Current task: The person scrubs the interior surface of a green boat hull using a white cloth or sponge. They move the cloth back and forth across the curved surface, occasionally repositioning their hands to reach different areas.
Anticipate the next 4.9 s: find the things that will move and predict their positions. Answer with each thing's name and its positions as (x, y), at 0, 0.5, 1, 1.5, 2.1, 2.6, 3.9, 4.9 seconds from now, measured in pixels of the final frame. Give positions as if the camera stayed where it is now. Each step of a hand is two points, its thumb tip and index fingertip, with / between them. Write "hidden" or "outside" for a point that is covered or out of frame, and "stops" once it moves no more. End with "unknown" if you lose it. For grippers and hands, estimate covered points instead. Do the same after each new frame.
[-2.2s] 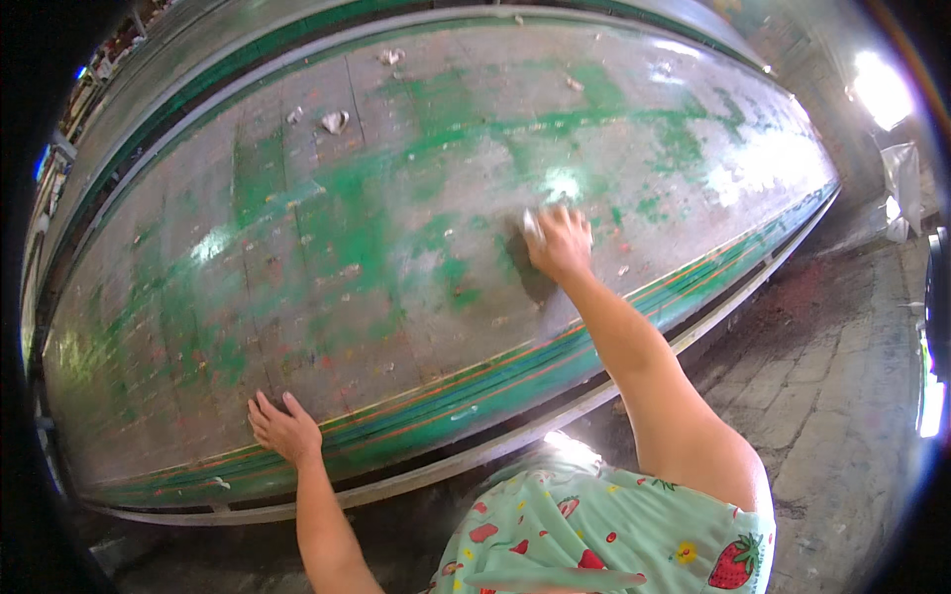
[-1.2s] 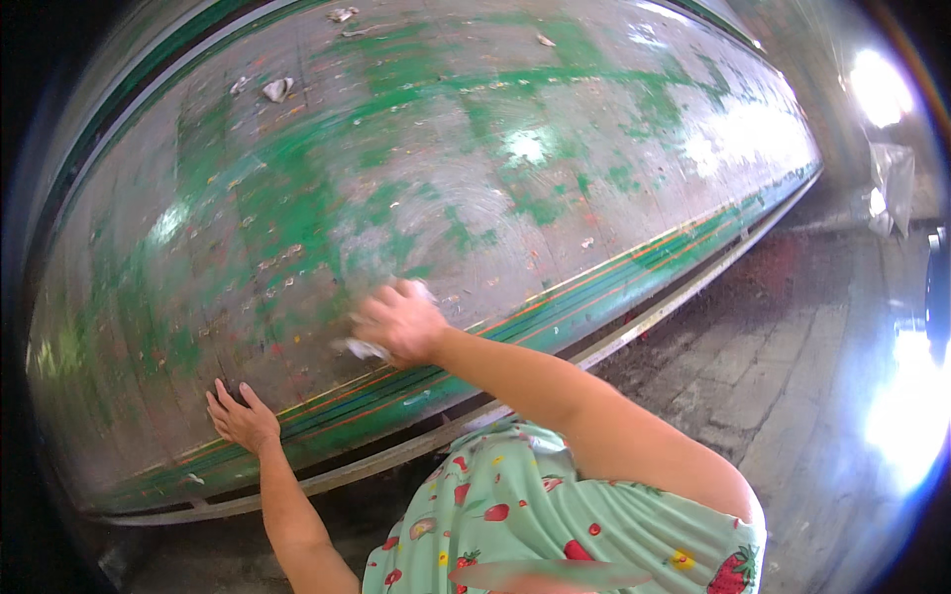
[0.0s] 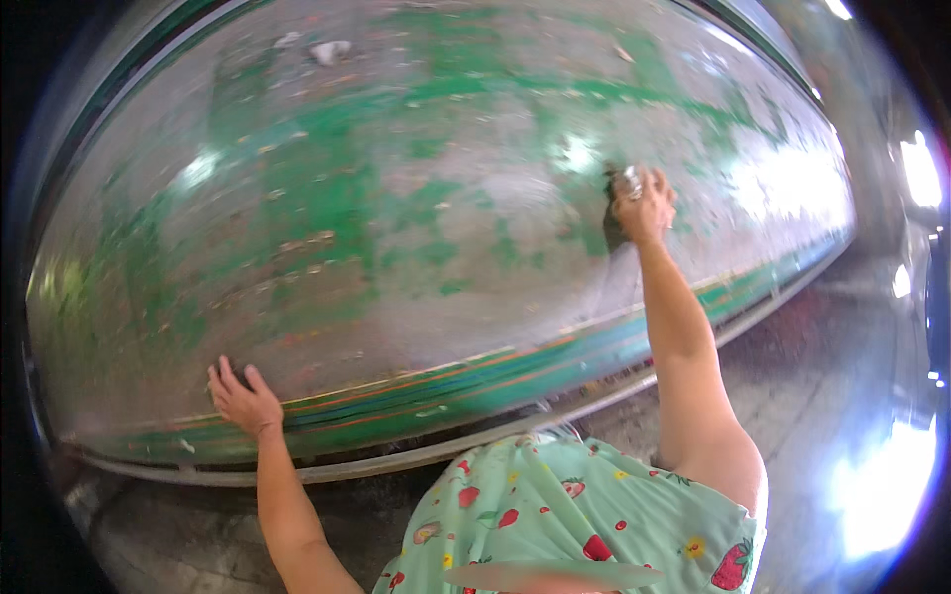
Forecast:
wad of white cleaning rags: (635, 184) (262, 167) (353, 336) (290, 350) (237, 148) (227, 193) (253, 391) (224, 256)
small white cloth scrap: hidden hidden hidden (200, 390) (200, 390) (200, 390) (237, 440) (267, 299)
left hand: (243, 370)/(216, 360) (264, 360)/(231, 349) (232, 372)/(201, 358) (168, 414)/(157, 412) (173, 421)/(160, 418) (174, 423)/(161, 421) (166, 398)/(152, 392) (153, 397)/(139, 391)
right hand: (613, 181)/(636, 167) (249, 183)/(259, 160) (343, 341)/(331, 327) (296, 353)/(274, 336) (224, 159)/(233, 139) (222, 206)/(211, 196) (249, 390)/(234, 376) (218, 267)/(217, 255)

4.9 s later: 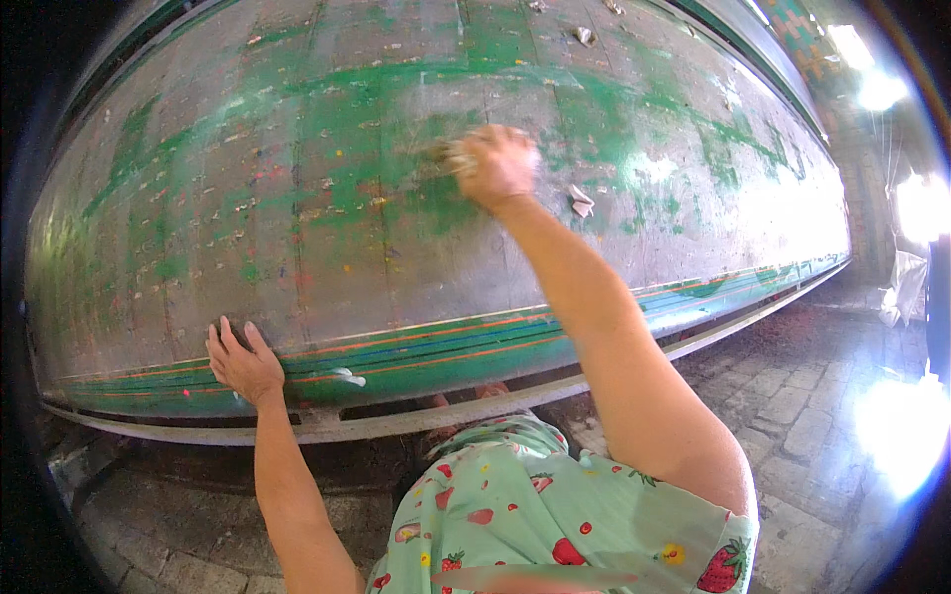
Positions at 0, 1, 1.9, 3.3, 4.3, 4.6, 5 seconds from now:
wad of white cleaning rags: (473, 157) (461, 296) (557, 228) (612, 153) (282, 187) (195, 227) (275, 147)
left hand: (246, 326)/(220, 317) (253, 318)/(225, 312) (246, 323)/(220, 317) (259, 326)/(227, 317) (144, 336)/(131, 334) stops
right hand: (459, 167)/(460, 155) (458, 301)/(437, 290) (549, 241)/(546, 216) (596, 153)/(613, 151) (270, 197)/(266, 179) (196, 238)/(191, 225) (263, 158)/(262, 144)

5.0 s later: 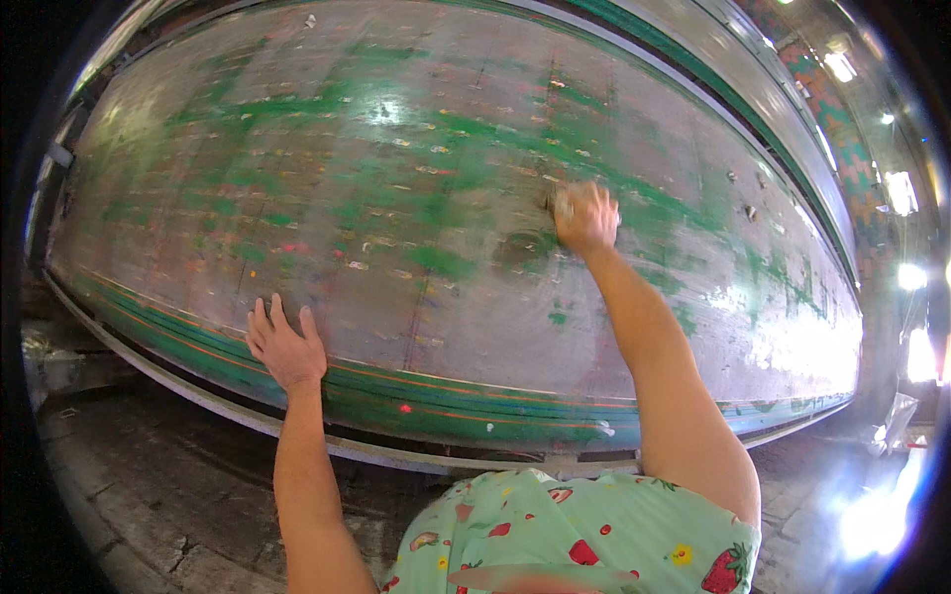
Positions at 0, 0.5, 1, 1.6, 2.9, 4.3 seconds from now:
wad of white cleaning rags: (572, 208) (528, 327) (470, 135) (644, 205) (439, 379) (427, 378)
left hand: (301, 310)/(271, 296) (293, 311)/(265, 295) (287, 322)/(261, 305) (282, 318)/(257, 303) (302, 297)/(271, 282) (304, 300)/(275, 286)
right hand: (555, 210)/(555, 195) (524, 333)/(511, 313) (459, 140)/(463, 128) (633, 199)/(641, 194) (443, 382)/(433, 365) (431, 380)/(418, 367)

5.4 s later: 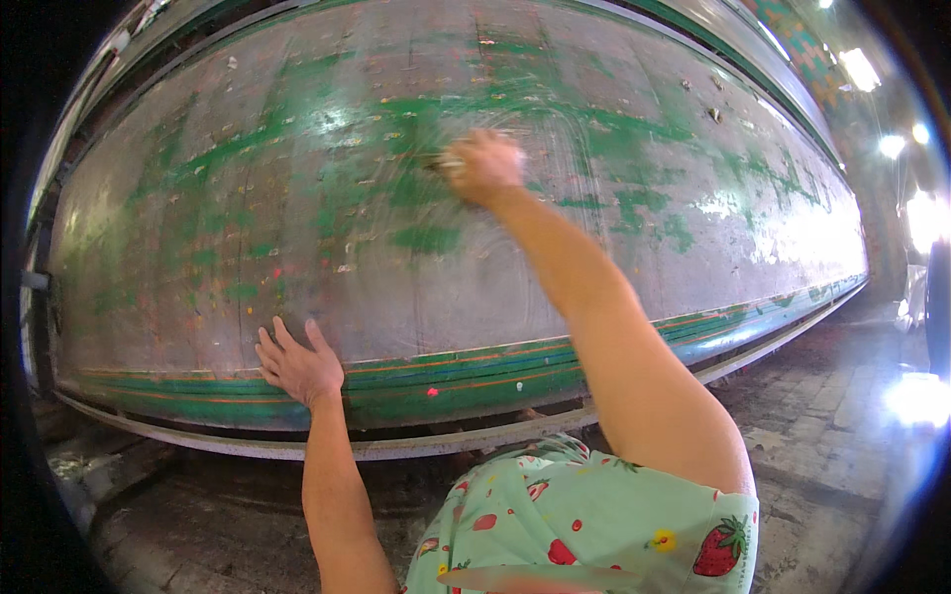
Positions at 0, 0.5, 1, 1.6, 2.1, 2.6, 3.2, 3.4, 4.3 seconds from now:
wad of white cleaning rags: (462, 160) (592, 284) (686, 196) (317, 170) (378, 307) (401, 286) (326, 178) (252, 158) (251, 228)
left hand: (306, 324)/(271, 320) (278, 320)/(252, 314) (283, 332)/(254, 326) (304, 340)/(270, 330) (314, 318)/(276, 316) (249, 349)/(216, 332) (172, 361)/(156, 356) (172, 366)/(157, 360) (166, 359)/(153, 354)
right hand: (451, 175)/(448, 159) (581, 290)/(581, 273) (675, 189)/(688, 192) (318, 185)/(310, 169) (384, 317)/(364, 300) (384, 281)/(400, 243) (317, 178)/(315, 156) (245, 168)/(248, 150) (239, 234)/(248, 204)

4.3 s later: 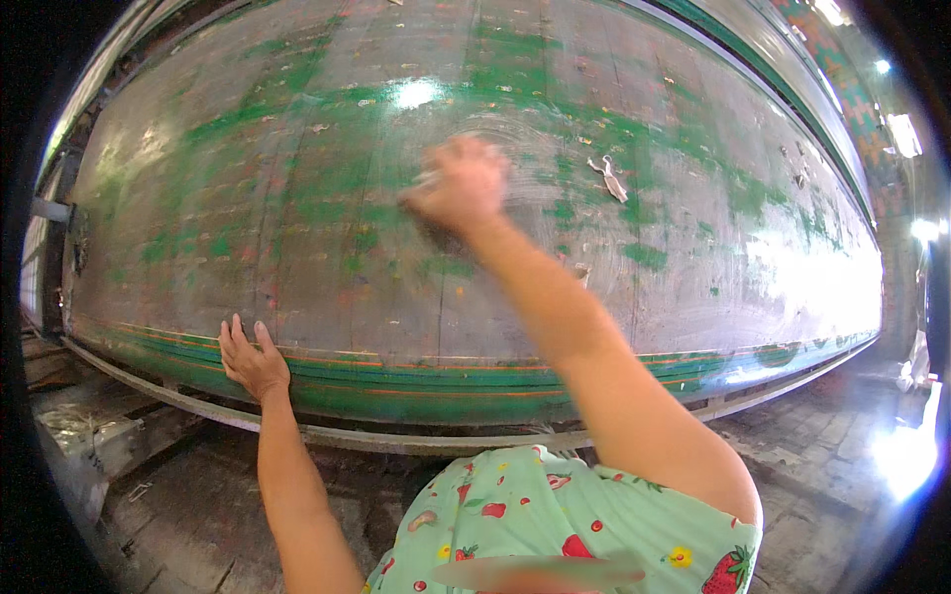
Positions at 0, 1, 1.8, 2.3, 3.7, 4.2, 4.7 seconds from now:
wad of white cleaning rags: (437, 190) (413, 102) (486, 184) (493, 324) (560, 185) (186, 251) (319, 193)
left hand: (256, 324)/(233, 315) (262, 335)/(235, 324) (266, 321)/(239, 312) (271, 438)/(269, 426) (243, 465)/(235, 452) (151, 360)/(147, 355) (170, 305)/(157, 284)
right hand: (419, 192)/(436, 162) (394, 121)/(403, 83) (475, 186)/(494, 160) (483, 329)/(486, 305) (538, 182)/(565, 168) (192, 267)/(186, 250) (308, 210)/(310, 190)

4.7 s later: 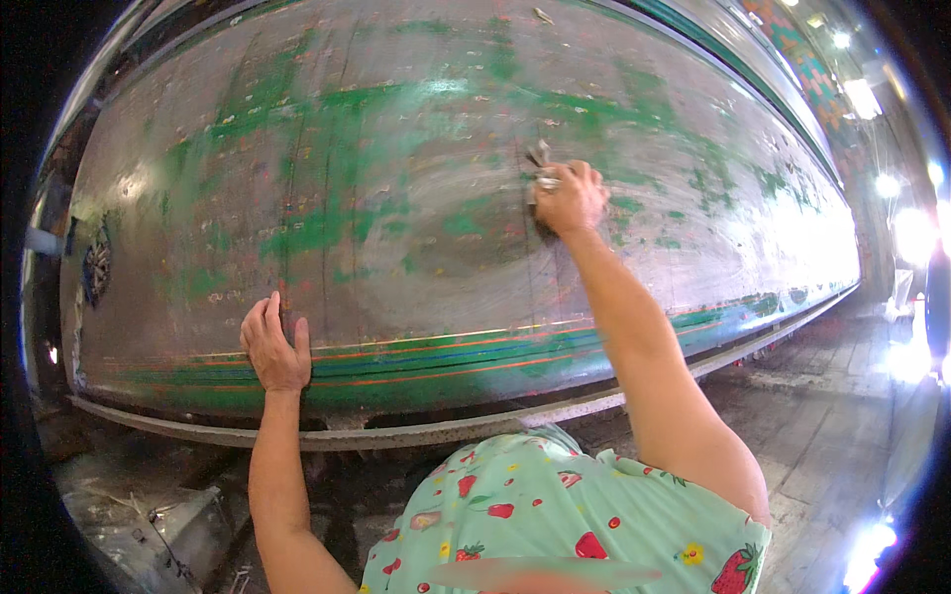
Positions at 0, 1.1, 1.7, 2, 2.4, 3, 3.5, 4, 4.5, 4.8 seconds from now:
wad of white cleaning rags: (548, 181) (599, 157) (390, 278) (531, 261) (537, 115) (389, 114) (662, 204) (561, 217) (363, 287) (380, 140)
left hand: (299, 319)/(272, 293) (294, 326)/(263, 296) (273, 298)/(243, 266) (257, 280)/(238, 253) (256, 290)/(235, 264) (236, 300)/(220, 269) (243, 290)/(228, 259) (270, 274)/(244, 246) (159, 304)/(140, 284) (155, 313)/(136, 291)
right hand: (531, 197)/(533, 178) (587, 155)/(601, 143) (390, 283)/(382, 260) (518, 273)/(521, 243) (526, 114)/(540, 105) (394, 126)/(389, 112) (656, 198)/(672, 197) (540, 212)/(567, 203) (360, 283)/(357, 263) (365, 140)/(379, 129)

